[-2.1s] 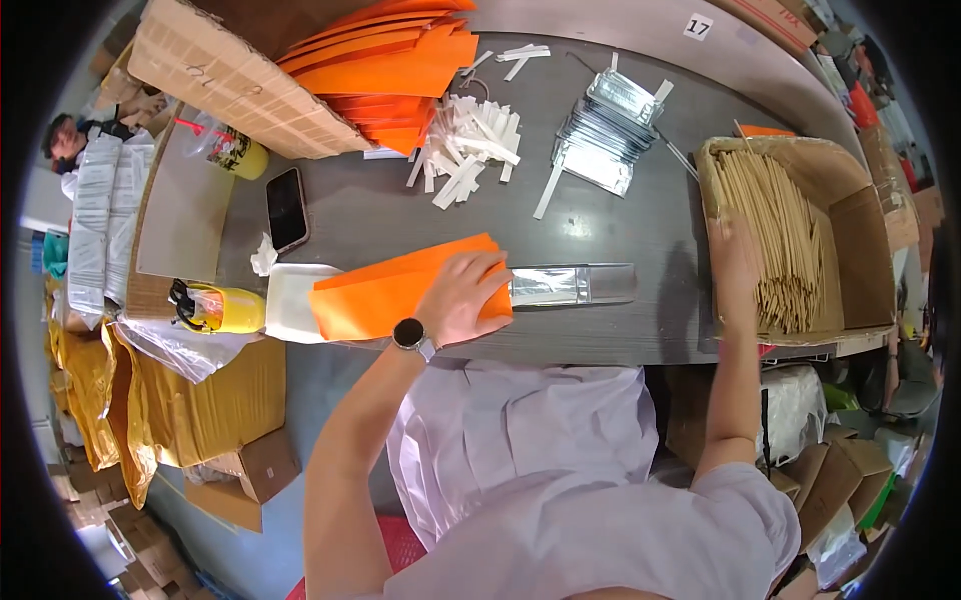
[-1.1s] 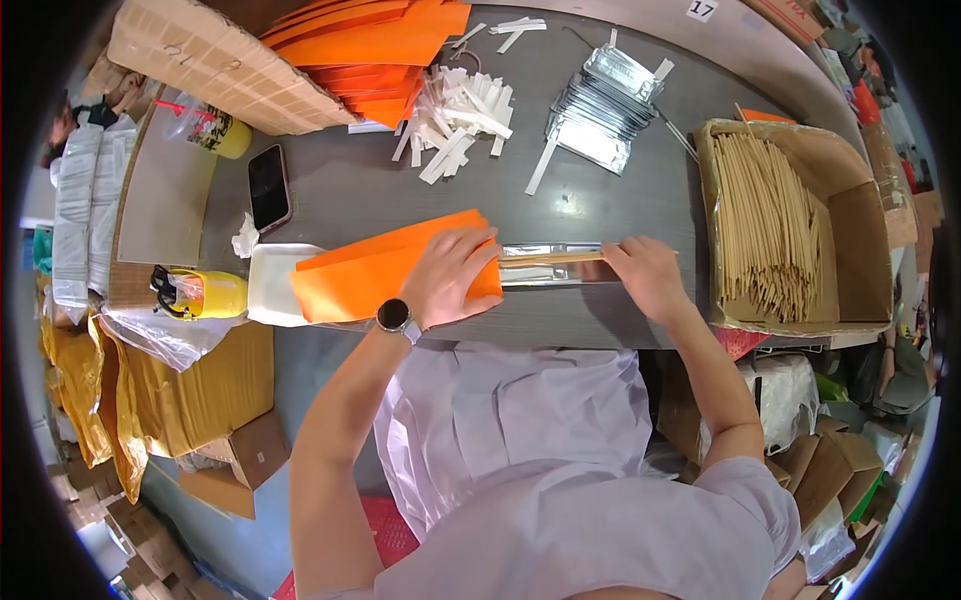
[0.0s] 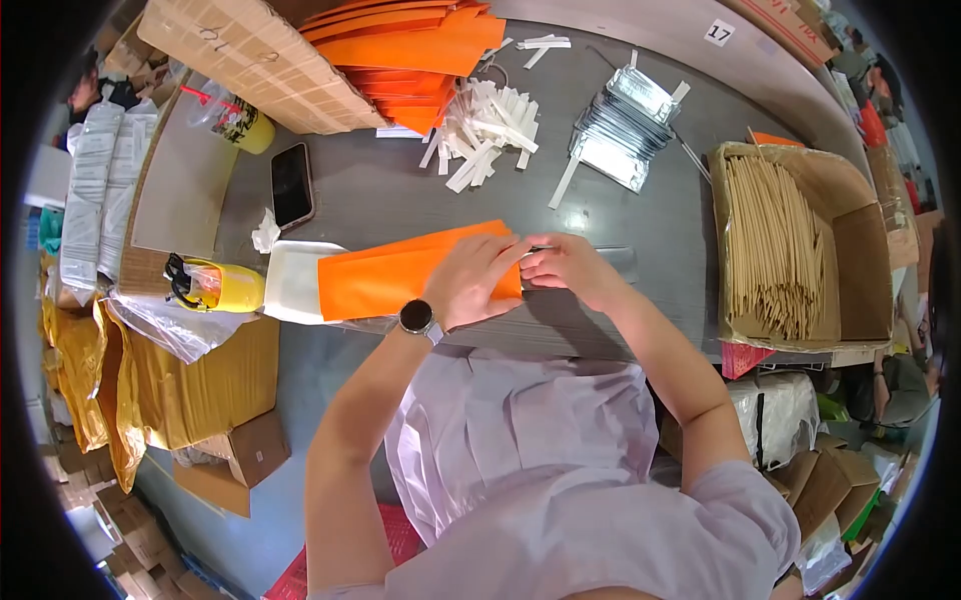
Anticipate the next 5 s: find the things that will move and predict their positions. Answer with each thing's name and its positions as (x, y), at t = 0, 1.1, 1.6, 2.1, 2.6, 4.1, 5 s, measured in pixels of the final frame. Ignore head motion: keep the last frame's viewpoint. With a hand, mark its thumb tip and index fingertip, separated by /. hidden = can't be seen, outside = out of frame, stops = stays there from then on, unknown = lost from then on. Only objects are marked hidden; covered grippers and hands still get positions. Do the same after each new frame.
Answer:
orange paper sleeve: (416, 274) (385, 29) (403, 48) stops
metal guide scoop: (601, 262) (635, 266) (606, 261) (613, 258) (606, 263) (570, 261) (553, 263)
left hand: (512, 298)/(525, 245) (502, 80)/(481, 15) (498, 276)/(479, 228) (511, 256)/(496, 219) (517, 254)/(500, 235) (504, 250)/(499, 221) (502, 298)/(512, 264)
right hand: (533, 260)/(525, 240) (622, 237)/(611, 239) (592, 229)/(577, 236) (603, 235)/(592, 238) (640, 258)/(642, 239) (590, 284)/(584, 237) (571, 259)/(569, 251)

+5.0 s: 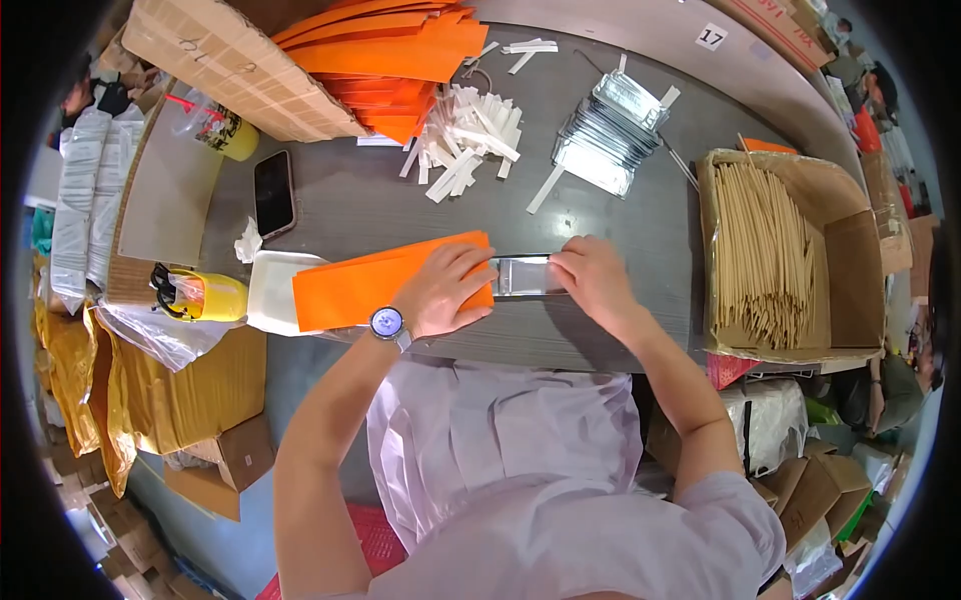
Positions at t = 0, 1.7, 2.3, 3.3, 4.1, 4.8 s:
metal guide scoop: (541, 274) (541, 274) (541, 274) (541, 274) (541, 274) (566, 258)
wooden sticks: hidden (628, 218) (616, 222) (519, 273) (511, 270) hidden
left hand: (485, 308)/(495, 274) (496, 300)/(501, 267) (492, 303)/(497, 271) (490, 302)/(503, 261) stops
right hand: (556, 270)/(555, 262) (656, 248)/(657, 250) (642, 244)/(621, 250) (553, 283)/(551, 263) (545, 268)/(537, 256) (503, 256)/(497, 241)

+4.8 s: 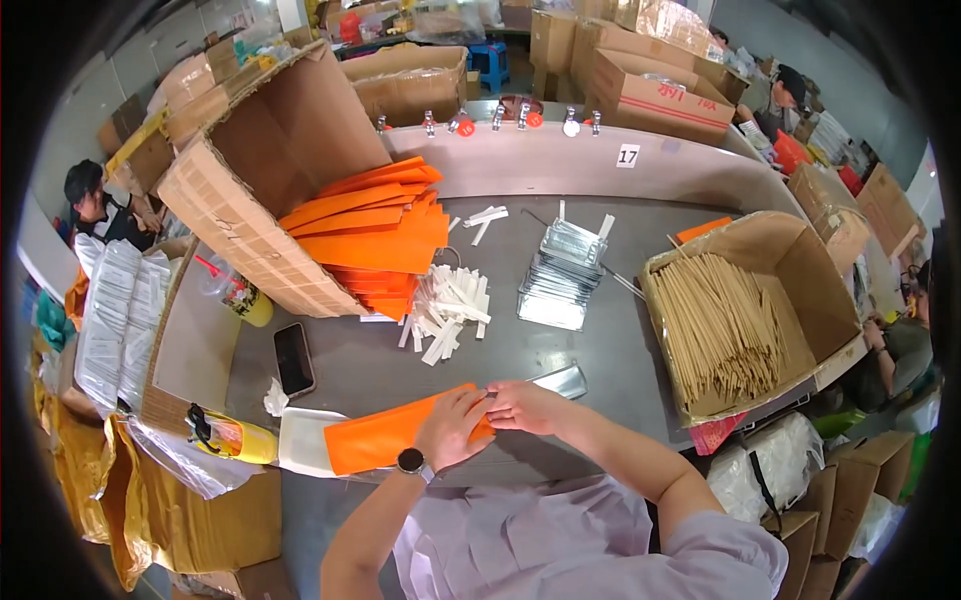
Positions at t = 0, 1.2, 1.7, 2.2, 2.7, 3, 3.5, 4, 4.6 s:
orange paper sleeve: (408, 429) (438, 402) (379, 247) stops
orange paper sleeve: hidden (392, 445) (392, 445) (405, 424) (412, 422) stops
metal guide scoop: (544, 388) (571, 382) (571, 382) (574, 381) (555, 391) (547, 392) (516, 400) (533, 399) (533, 399)
silver foil packet: hidden hidden hidden hidden hidden hidden (548, 311) (546, 310) (530, 401)
left hand: (487, 436)/(490, 399) (527, 450)/(532, 419) (495, 462)/(494, 430) (465, 411)/(450, 377) (457, 410)/(442, 394) (462, 408)/(445, 393) (474, 427)/(466, 384) (489, 438)/(487, 403) (486, 440)/(483, 399)
right hand: (491, 398)/(485, 387) (526, 388)/(514, 376) (507, 227)/(497, 228) (581, 401)/(580, 362) (560, 414)/(560, 375) (553, 416)/(548, 379) (521, 402)/(518, 370) (559, 315)/(559, 306) (500, 338)/(501, 332)

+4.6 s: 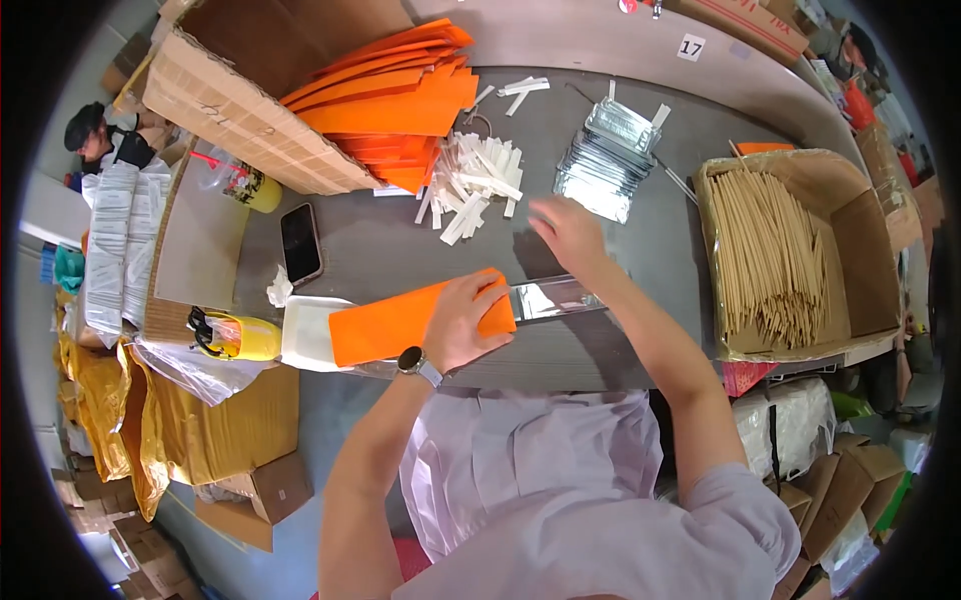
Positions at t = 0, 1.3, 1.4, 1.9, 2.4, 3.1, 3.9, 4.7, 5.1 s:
orange paper sleeve: (419, 321) (429, 316) (430, 316) (399, 327) (393, 333) (412, 321) (410, 320) (403, 322) (395, 258)
metal guide scoop: (556, 298) (556, 298) (556, 298) (556, 298) (556, 298) (556, 298) (556, 298) (599, 277) (614, 276)
wooden sticks: hidden hidden hidden (776, 240) (701, 210) (572, 293) hidden hidden hidden
left hand: (505, 334)/(506, 288) (504, 334)/(505, 284) (502, 334)/(504, 285) (517, 331)/(514, 283) (516, 328)/(511, 281) (510, 332)/(509, 283) (509, 328)/(510, 277) (500, 323)/(497, 268) (560, 310)/(591, 305)
right hand: (532, 220)/(533, 213) (729, 240)/(739, 239) (731, 258)/(739, 261) (777, 242)/(777, 234) (690, 216)/(686, 210) (641, 292)/(631, 282) (523, 303)/(525, 302) (588, 248)/(578, 250) (602, 250)/(590, 255)

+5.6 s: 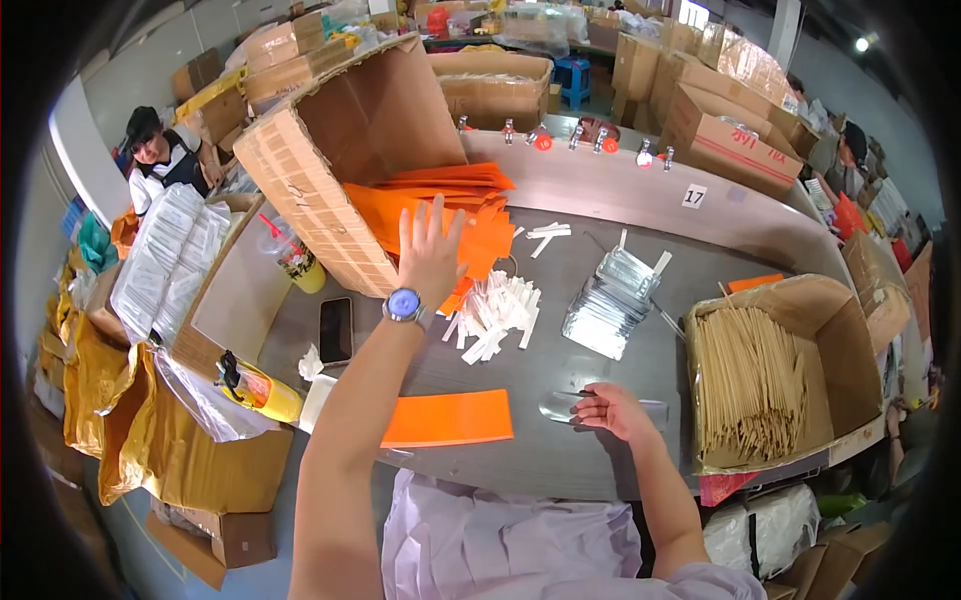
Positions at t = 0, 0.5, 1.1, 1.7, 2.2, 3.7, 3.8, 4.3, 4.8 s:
orange paper sleeve: (438, 418) (438, 418) (434, 415) (436, 416) (429, 412) (429, 409) (432, 410) (435, 407) (413, 417)
metal guide scoop: (604, 409) (600, 403) (591, 410) (585, 411) (559, 395) (555, 412) stops
white paper strip: hidden (530, 323) (530, 323) (530, 323) (530, 323) (530, 323) (531, 326) (542, 410) (552, 417)
left hand: (464, 258)/(462, 210) (515, 430)/(508, 381) (497, 412)/(493, 387) (498, 409)/(498, 380) (499, 402)/(495, 374) (508, 438)/(517, 404) stops
right hand: (598, 383)/(586, 388) (599, 378)/(586, 381) (599, 386)/(586, 386) (606, 432)/(604, 395) (581, 414)/(569, 381) (546, 347)/(544, 345) (537, 340)/(535, 338) (548, 422)/(552, 415) (734, 380)/(739, 380)

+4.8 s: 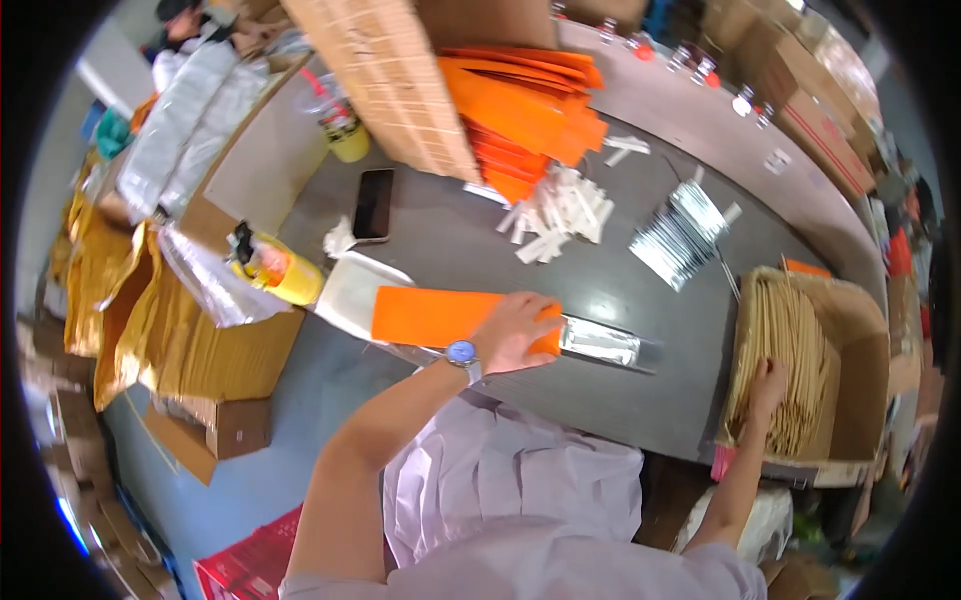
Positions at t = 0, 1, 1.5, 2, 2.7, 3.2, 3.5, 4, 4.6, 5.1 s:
orange paper sleeve: (464, 321) (468, 315) (472, 319) (468, 316) (465, 317) (464, 317) (462, 314) (462, 317) (540, 100) (504, 106)
metal guide scoop: (601, 343) (601, 343) (601, 343) (601, 343) (601, 343) (637, 340) (636, 337) (654, 342) (655, 350) (655, 350)
silver foil packet: (602, 343) (602, 343) (602, 343) (602, 343) (584, 335) hidden hidden hidden hidden hidden
wooden sticks: hidden (763, 372) (698, 337) (608, 340) (580, 333) hidden hidden hidden hidden hidden
left hand: (548, 355)/(563, 321) (556, 354)/(570, 317) (554, 357)/(570, 321) (546, 349)/(563, 313) (551, 353)/(567, 311) (550, 353)/(568, 303) (551, 354)/(568, 306) (546, 357)/(566, 312) (655, 214)/(649, 204) (550, 341)/(557, 300)
right hand: (764, 359)/(768, 361) (767, 372)/(757, 370) (718, 376)/(717, 363) (659, 361)/(655, 345) (598, 339)/(597, 337) (569, 306)/(557, 303) (572, 304)/(560, 301) (655, 314)/(639, 315) stops

